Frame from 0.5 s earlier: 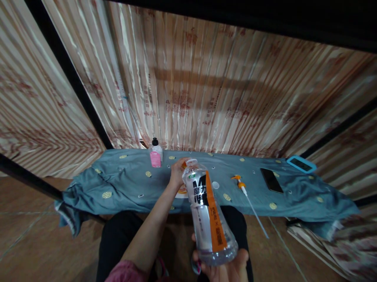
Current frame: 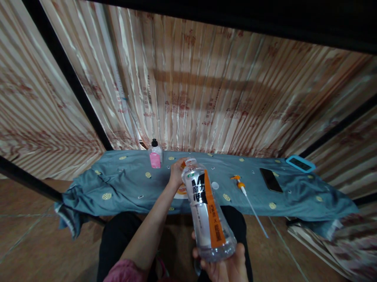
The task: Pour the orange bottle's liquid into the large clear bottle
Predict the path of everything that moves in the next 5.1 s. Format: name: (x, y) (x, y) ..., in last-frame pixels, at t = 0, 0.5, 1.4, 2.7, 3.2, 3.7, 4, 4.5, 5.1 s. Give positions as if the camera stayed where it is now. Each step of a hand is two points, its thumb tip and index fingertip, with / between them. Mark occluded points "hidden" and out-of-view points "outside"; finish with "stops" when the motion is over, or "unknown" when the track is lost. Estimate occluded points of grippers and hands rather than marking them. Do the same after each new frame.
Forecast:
right hand: (240, 244)/(208, 230) (238, 238)/(208, 229) (235, 236)/(208, 226) (235, 237)/(208, 224) (233, 236)/(208, 228) stops

